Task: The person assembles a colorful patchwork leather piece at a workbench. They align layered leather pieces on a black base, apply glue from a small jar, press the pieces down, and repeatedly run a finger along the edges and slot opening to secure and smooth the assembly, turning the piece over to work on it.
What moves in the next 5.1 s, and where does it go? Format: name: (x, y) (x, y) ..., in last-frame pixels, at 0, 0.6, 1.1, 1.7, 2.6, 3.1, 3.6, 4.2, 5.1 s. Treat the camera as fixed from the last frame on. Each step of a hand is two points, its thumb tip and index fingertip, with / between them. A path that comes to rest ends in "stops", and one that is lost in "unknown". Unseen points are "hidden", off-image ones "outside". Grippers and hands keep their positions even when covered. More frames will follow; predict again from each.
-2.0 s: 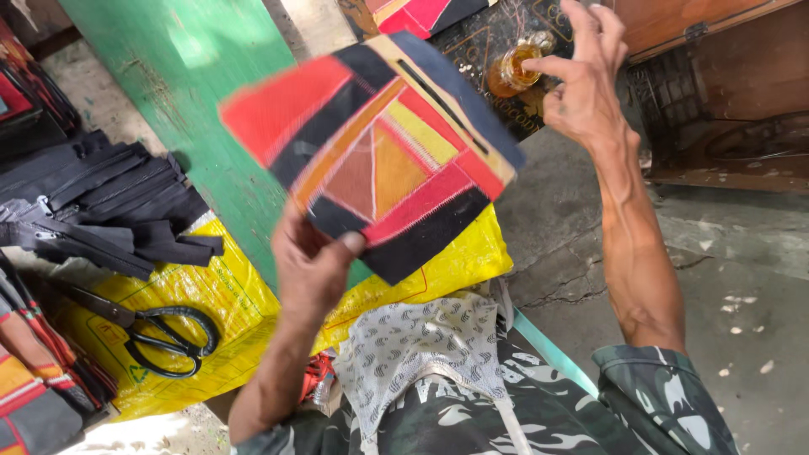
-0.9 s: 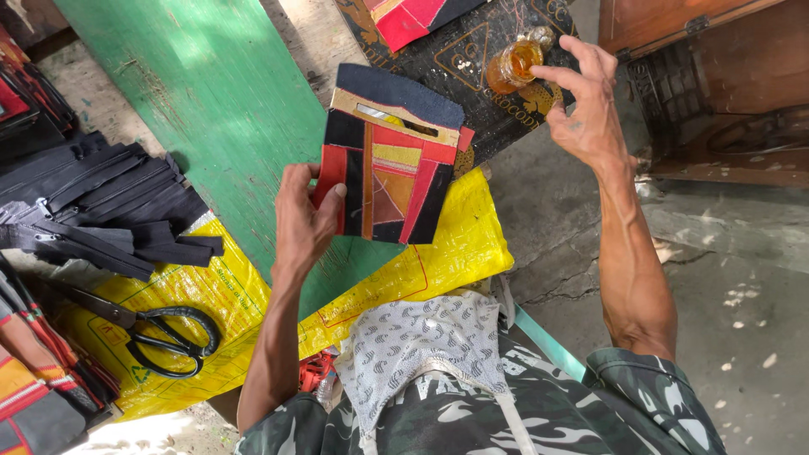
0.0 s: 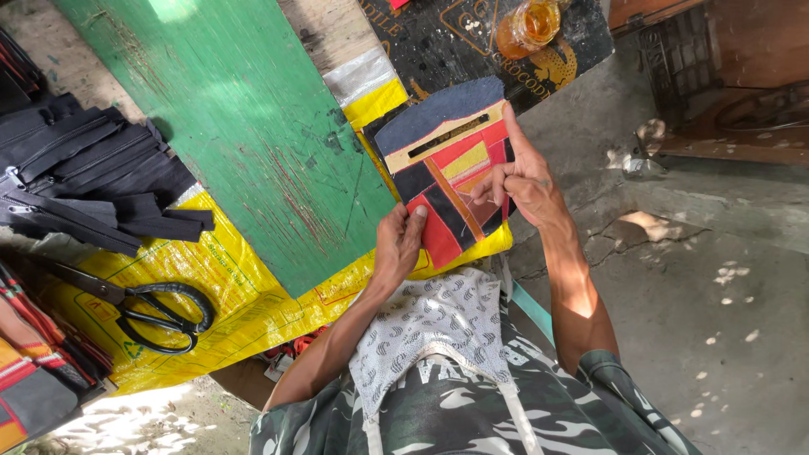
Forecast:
left hand: (423, 206)/(429, 211) (427, 205)/(431, 203) (424, 220)/(412, 190) (422, 221)/(412, 192) stops
right hand: (505, 185)/(511, 108) (497, 180)/(494, 108) (491, 181)/(489, 107) (464, 199)/(447, 129) (470, 182)/(455, 118) (453, 183)/(431, 131) (441, 202)/(413, 148) (509, 160)/(496, 128) (517, 158)/(499, 107)

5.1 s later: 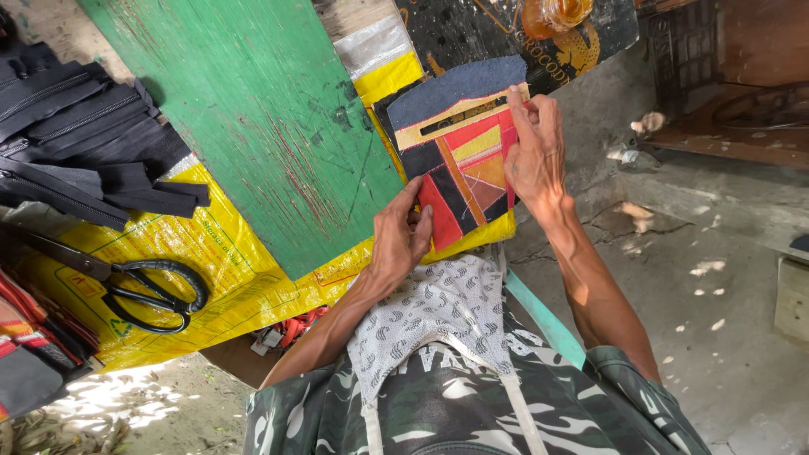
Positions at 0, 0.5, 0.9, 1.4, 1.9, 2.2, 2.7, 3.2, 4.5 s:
patchwork leather panel with navy top: (463, 149) (461, 149) (463, 150) (464, 151) (464, 152) (463, 152) (465, 151) (464, 148) (354, 123)
left hand: (428, 209)/(420, 177) (428, 209)/(420, 175) (427, 208)/(420, 176) (427, 206)/(419, 174) (428, 210)/(420, 176) (429, 211)/(422, 176) (429, 213)/(422, 177) (428, 212)/(420, 179) (251, 151)/(248, 113)
right hand: (525, 143)/(512, 88) (495, 148)/(471, 102) (595, 65)/(580, 41) (612, 38)/(580, 27) (496, 138)/(491, 102) (487, 137)/(485, 102) (458, 148)/(459, 107) (425, 172)/(416, 130) (513, 131)/(526, 107)

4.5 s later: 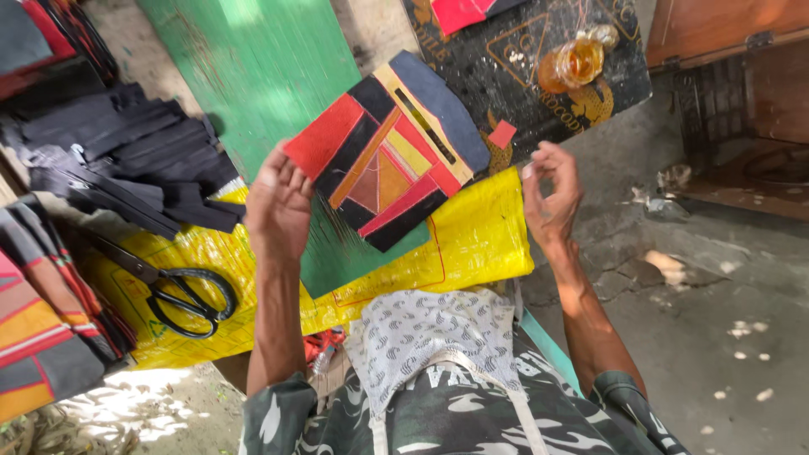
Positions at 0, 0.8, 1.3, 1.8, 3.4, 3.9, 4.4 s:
patchwork leather panel with navy top: (386, 154) outside outside outside outside stops
patchwork leather panel with black top: (25, 32) (25, 32) (25, 32) (25, 32) hidden (453, 55) (443, 131)
left hand: (294, 175)/(293, 143) outside outside outside unknown
right hand: (531, 169)/(545, 148) (590, 132)/(610, 115) outside outside (408, 193)/(460, 103) (493, 114)/(582, 19) (617, 87)/(595, 60)

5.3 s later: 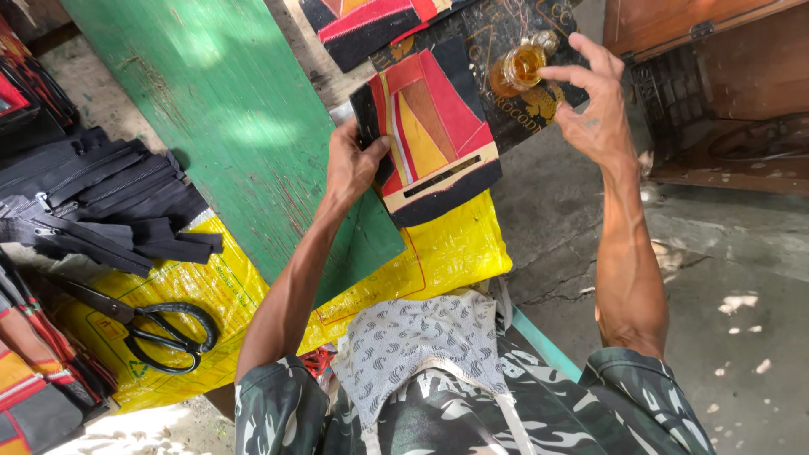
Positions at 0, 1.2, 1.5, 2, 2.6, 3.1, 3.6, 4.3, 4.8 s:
patchwork leather panel with black top: (427, 133) (434, 128) (434, 129) (436, 127) (444, 126) (445, 131) (447, 130) (445, 129) (434, 129)
right hand: (566, 108)/(545, 73) (495, 177)/(485, 148) (493, 177)/(482, 147) (496, 173)/(490, 145) (479, 180)/(478, 152) (452, 198)/(448, 169) (422, 221)/(408, 189) (459, 195)/(446, 180) (571, 97)/(545, 80)

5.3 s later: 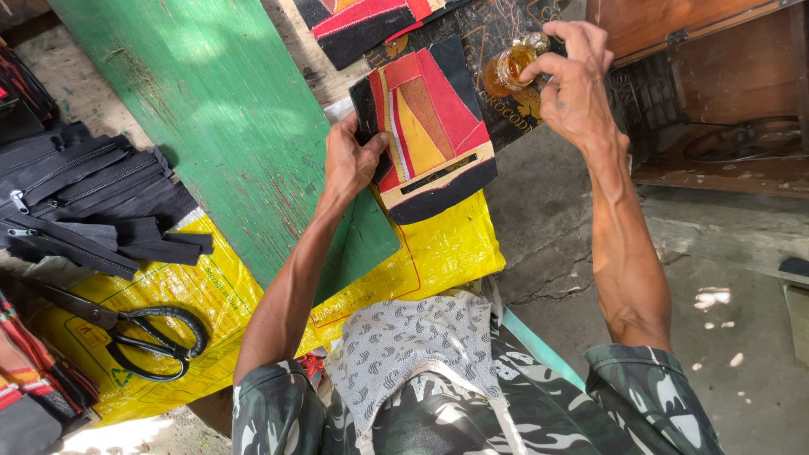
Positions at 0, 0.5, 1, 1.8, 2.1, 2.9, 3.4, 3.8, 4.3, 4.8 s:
patchwork leather panel with black top: (423, 130) (424, 132) (428, 133) (430, 134) (429, 132) (376, 147) (387, 161) (422, 182) (440, 190) (441, 189)
left hand: (386, 135)/(386, 116) (388, 136)/(389, 115) (390, 136)/(387, 110) (389, 136)/(388, 110) (387, 85)/(374, 82) (379, 230)/(365, 197) (325, 191)/(301, 188) (381, 225)/(364, 179) (426, 244)/(410, 204) (423, 243)/(405, 202)
right hand: (561, 83)/(533, 83) (488, 186)/(481, 155) (439, 207)/(429, 177) (423, 229)/(403, 194) (429, 232)/(406, 199) (539, 99)/(516, 76) (565, 101)/(533, 76) (558, 110)/(532, 78) (572, 128)/(559, 111) (486, 206)/(489, 137)

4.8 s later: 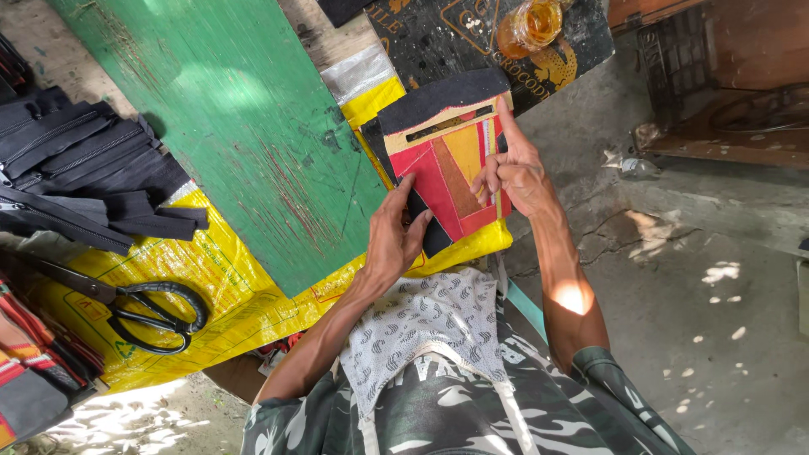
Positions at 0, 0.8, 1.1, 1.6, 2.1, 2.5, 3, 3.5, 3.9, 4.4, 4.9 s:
right hand: (496, 177)/(502, 101) (476, 181)/(474, 109) (476, 178)/(474, 104) (479, 173)/(476, 105) (479, 175)/(477, 103) (472, 174)/(462, 109) (444, 193)/(413, 137) (442, 191)/(409, 137) (492, 159)/(479, 136) (511, 142)/(499, 100) (484, 160)/(461, 113)

